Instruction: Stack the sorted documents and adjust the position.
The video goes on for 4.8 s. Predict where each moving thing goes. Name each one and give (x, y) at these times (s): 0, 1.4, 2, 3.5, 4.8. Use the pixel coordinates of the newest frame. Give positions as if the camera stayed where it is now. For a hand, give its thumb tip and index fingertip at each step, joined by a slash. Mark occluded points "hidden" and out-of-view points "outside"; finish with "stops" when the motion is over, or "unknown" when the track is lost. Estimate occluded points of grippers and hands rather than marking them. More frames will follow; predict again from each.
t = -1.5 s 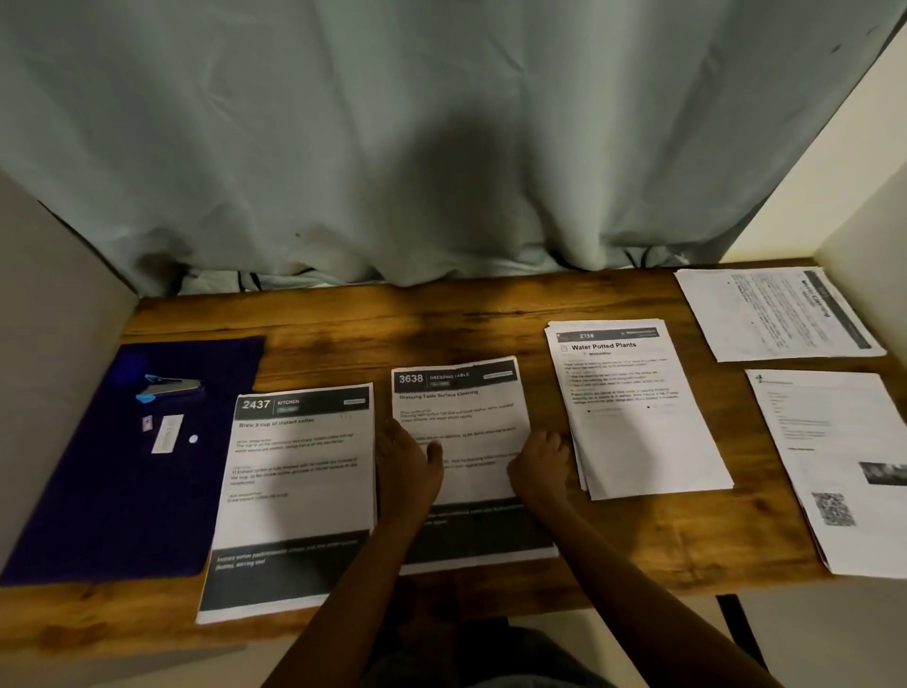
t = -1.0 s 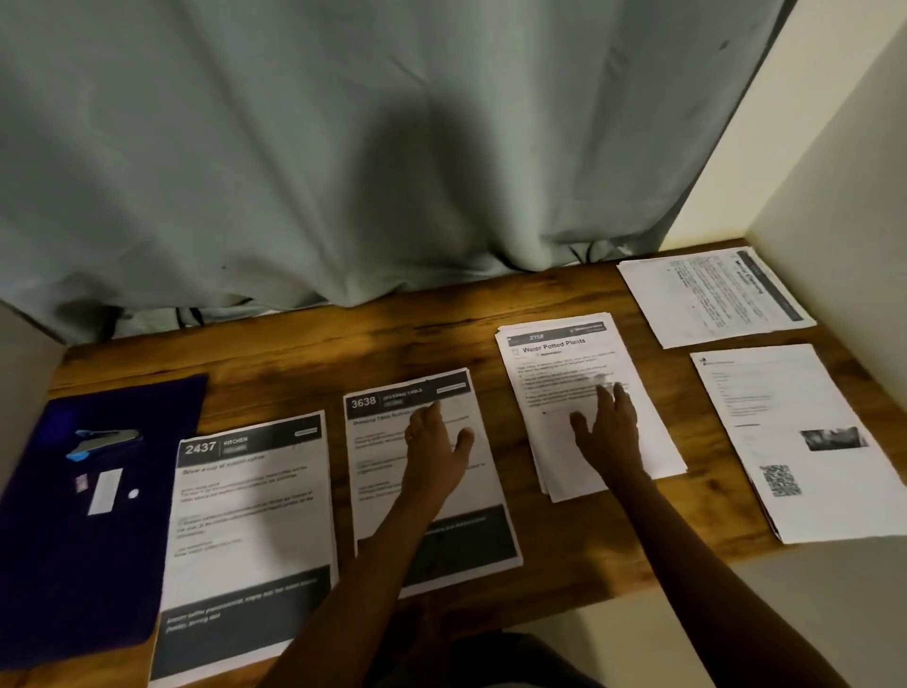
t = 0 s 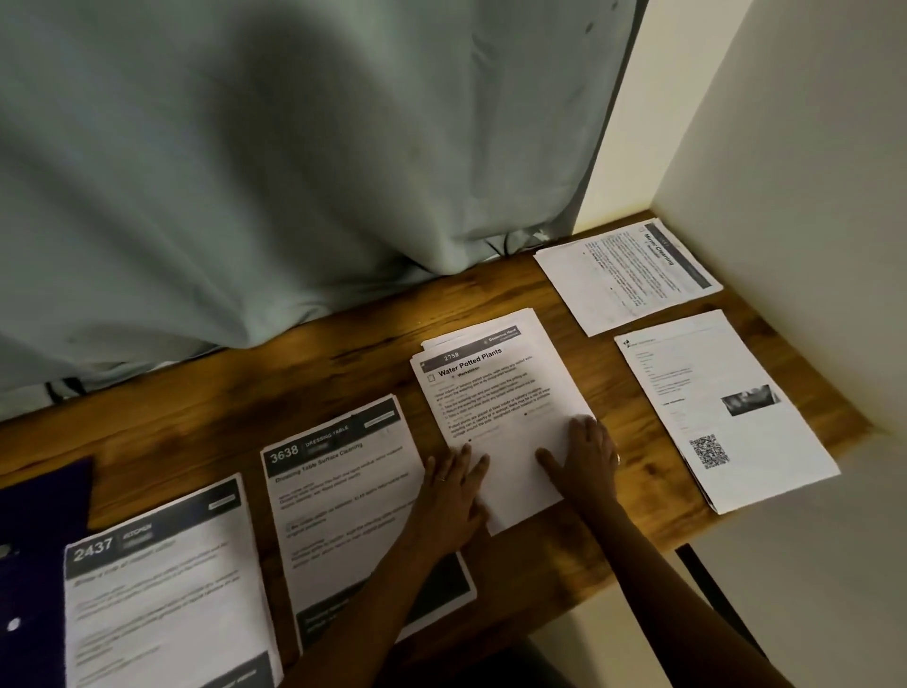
left hand: (488, 501)/(484, 446) (498, 489)/(474, 463) (516, 488)/(484, 446) (490, 477)/(449, 430) (490, 465)/(448, 429)
right hand: (539, 451)/(574, 422) (609, 389)/(624, 382) (629, 374)/(629, 375) (603, 403)/(617, 391) (686, 282)/(687, 281)

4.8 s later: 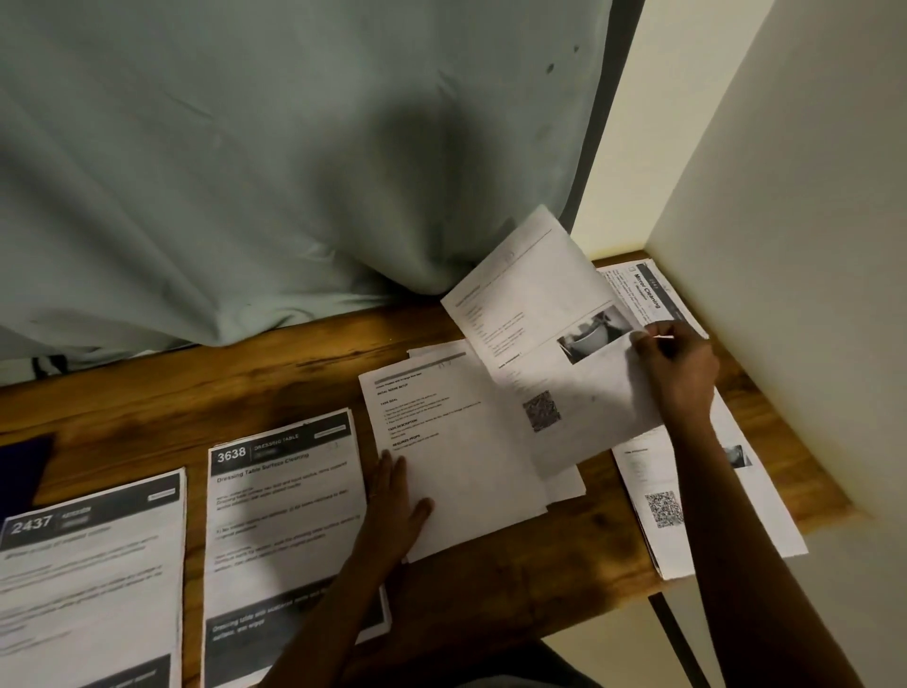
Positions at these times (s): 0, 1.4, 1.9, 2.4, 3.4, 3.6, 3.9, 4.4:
paper stack with plant-watering and 2641 pages: (453, 450) (459, 452) (452, 451) (452, 472) (455, 449) stops
sheet with dark bands numbered 2641: hidden hidden (566, 483) (566, 483) (516, 385) (526, 346) (520, 320) (455, 454)
left hand: (430, 493)/(396, 451) (435, 493)/(400, 438) (429, 494)/(399, 436) (406, 452)/(391, 440) (417, 486)/(377, 442) (416, 487)/(375, 443) (412, 482)/(377, 442) (401, 443)/(385, 432)
right hand: (641, 329)/(644, 328) (550, 436)/(561, 430) (600, 360)/(601, 357) (577, 375)/(579, 372) (554, 397)/(555, 397) (584, 340)/(584, 333) (596, 319)/(597, 313) (524, 435)/(530, 425)

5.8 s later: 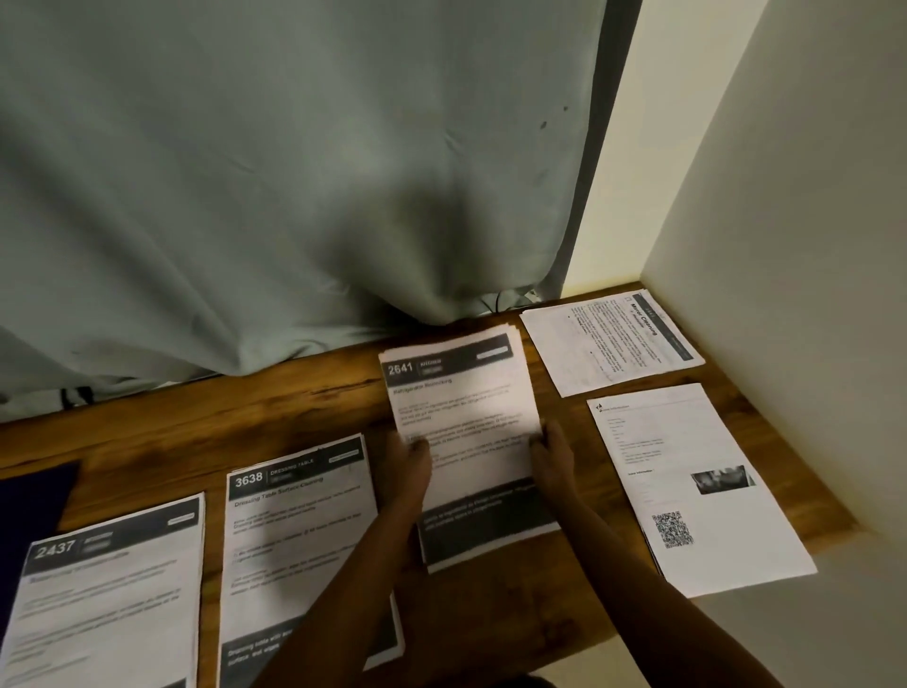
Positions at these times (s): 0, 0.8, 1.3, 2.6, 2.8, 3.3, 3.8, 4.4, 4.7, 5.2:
paper stack with plant-watering and 2641 pages: (468, 444) (486, 435) (485, 356) (484, 491) (483, 493) (481, 490) (471, 489) (489, 494) stops
sheet with dark bands numbered 2641: (468, 447) (489, 445) (489, 368) (484, 490) (483, 491) (480, 488) (469, 488) hidden hidden hidden
left hand: (422, 437)/(419, 430) (419, 405)/(414, 400) (416, 366)/(405, 356) (429, 477)/(425, 458) (432, 487)/(415, 463) (473, 522)/(433, 472) (483, 510)/(451, 458) (637, 505)/(581, 456) (685, 540)/(642, 479) (687, 547)/(648, 487)
right hand: (532, 437)/(529, 430) (555, 404)/(549, 390) (544, 373)/(538, 370) (535, 459)/(535, 448) (536, 464)/(538, 449) (486, 516)/(501, 463) (494, 499)/(514, 450) (679, 491)/(703, 465) (736, 508)/(769, 492) (772, 492)/(775, 489)

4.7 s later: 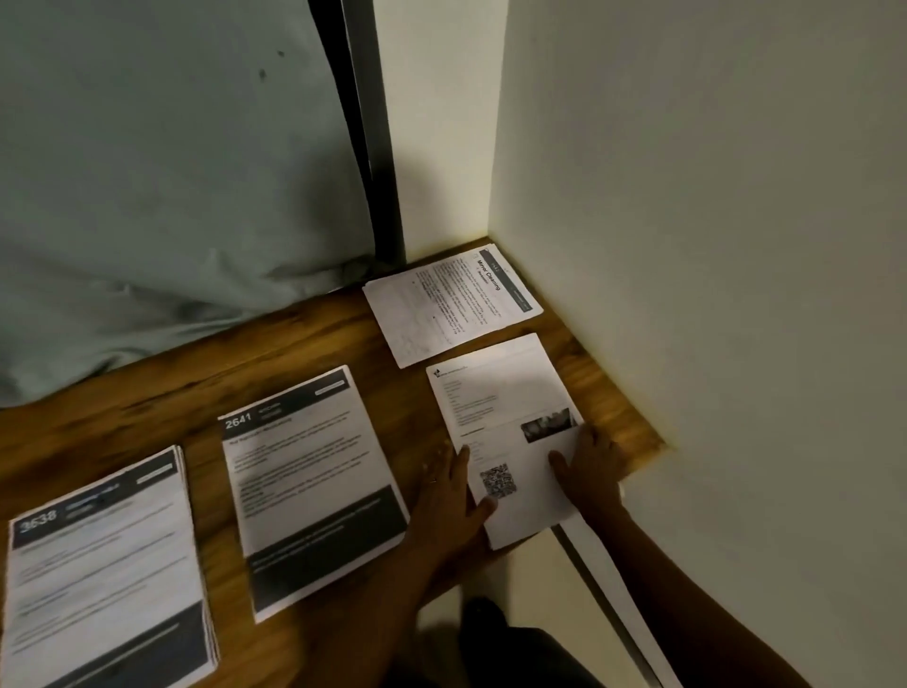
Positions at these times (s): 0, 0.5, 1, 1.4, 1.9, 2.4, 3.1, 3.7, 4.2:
paper stack with QR code pages: (513, 436) (510, 438) (512, 434) (479, 449) stops
sheet with dark bands numbered 1345: hidden hidden hidden (545, 397) (531, 416) (536, 417) (543, 417) (556, 323) (469, 456)
left hand: (496, 494)/(463, 440) (502, 498)/(471, 447) (498, 479)/(460, 435) (450, 447)/(406, 418) (478, 508)/(442, 452) (486, 513)/(448, 449) (487, 514)/(449, 449) (478, 483)/(445, 445) (458, 482)/(417, 449)
right hand: (555, 451)/(587, 429) (585, 429)/(589, 426) (588, 419)/(587, 420) (541, 425)/(539, 422) (542, 443)/(559, 422) (558, 446)/(595, 426) (591, 426)/(604, 414) (634, 326)/(639, 318) (531, 448)/(536, 427)

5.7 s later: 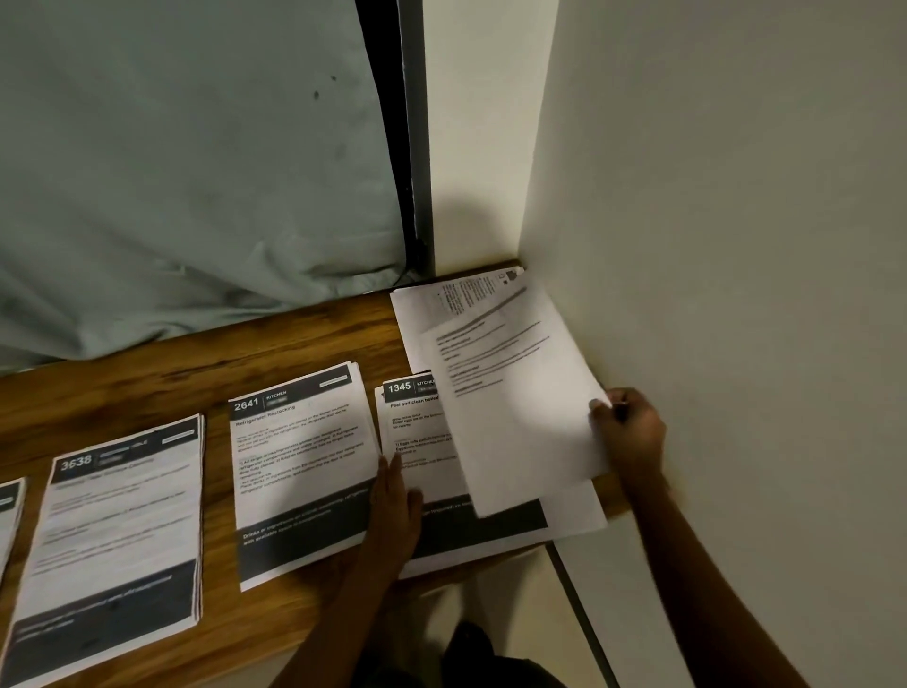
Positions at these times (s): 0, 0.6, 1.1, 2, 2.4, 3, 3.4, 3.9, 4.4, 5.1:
left hand: (419, 490)/(395, 452) (435, 508)/(398, 458) (431, 512)/(399, 459) (420, 467)/(386, 453) (430, 500)/(388, 458) (427, 510)/(388, 460) (426, 509)/(385, 461) (413, 484)/(387, 458) (429, 494)/(389, 455) (437, 487)/(401, 457)
right hand: (597, 404)/(602, 403) (529, 467)/(542, 454) (576, 470)/(585, 472) (576, 425)/(578, 429) (540, 469)/(549, 451) (584, 440)/(591, 443) (643, 387)/(649, 379) (546, 457)/(557, 449) (543, 487)/(547, 476) (525, 473)/(533, 464)

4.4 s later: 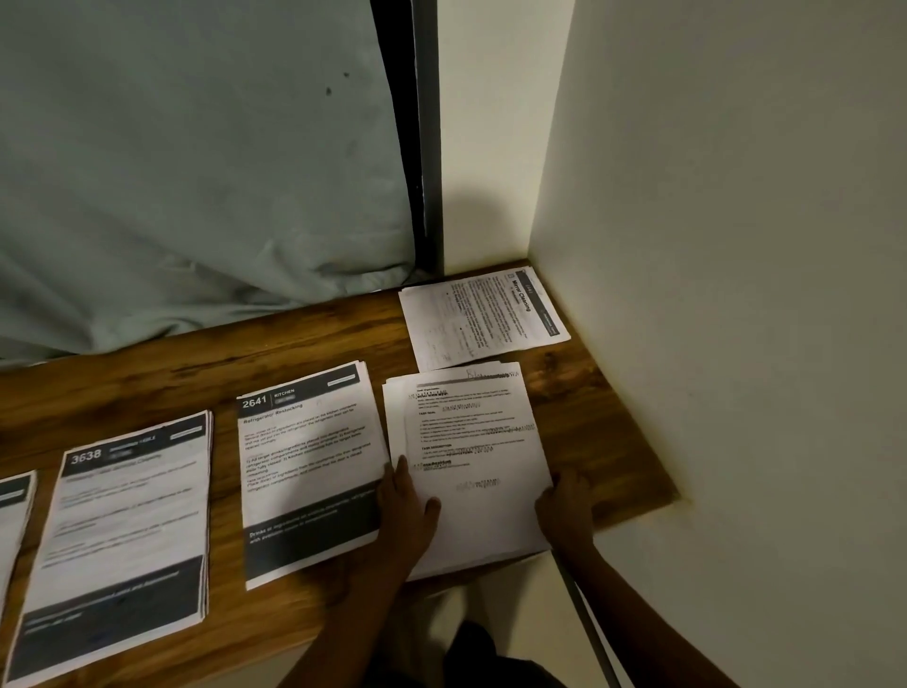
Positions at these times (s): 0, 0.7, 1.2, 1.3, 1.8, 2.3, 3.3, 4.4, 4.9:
paper stack with QR code pages: (472, 468) (479, 474) (498, 394) (504, 359) (494, 388) (494, 376) (507, 470) stops
paper stack titled Mirror Cleaning: (482, 318) (482, 318) (482, 318) (482, 318) (482, 318) (482, 318) (482, 318) (463, 253) (464, 251)
left hand: (436, 496)/(395, 456) (444, 489)/(407, 457) (433, 418)/(425, 404) (433, 397)/(425, 383) (434, 384)/(423, 375) (428, 377)/(414, 359) (446, 445)/(438, 420) (440, 404)/(416, 373) (430, 398)/(408, 373)
right hand: (550, 490)/(555, 479) (532, 476)/(541, 467) (550, 441)/(552, 421) (552, 415)/(556, 391) (550, 405)/(559, 379) (553, 396)/(559, 374) (563, 437)/(561, 426) (484, 317)/(486, 318) (482, 317)/(493, 317)

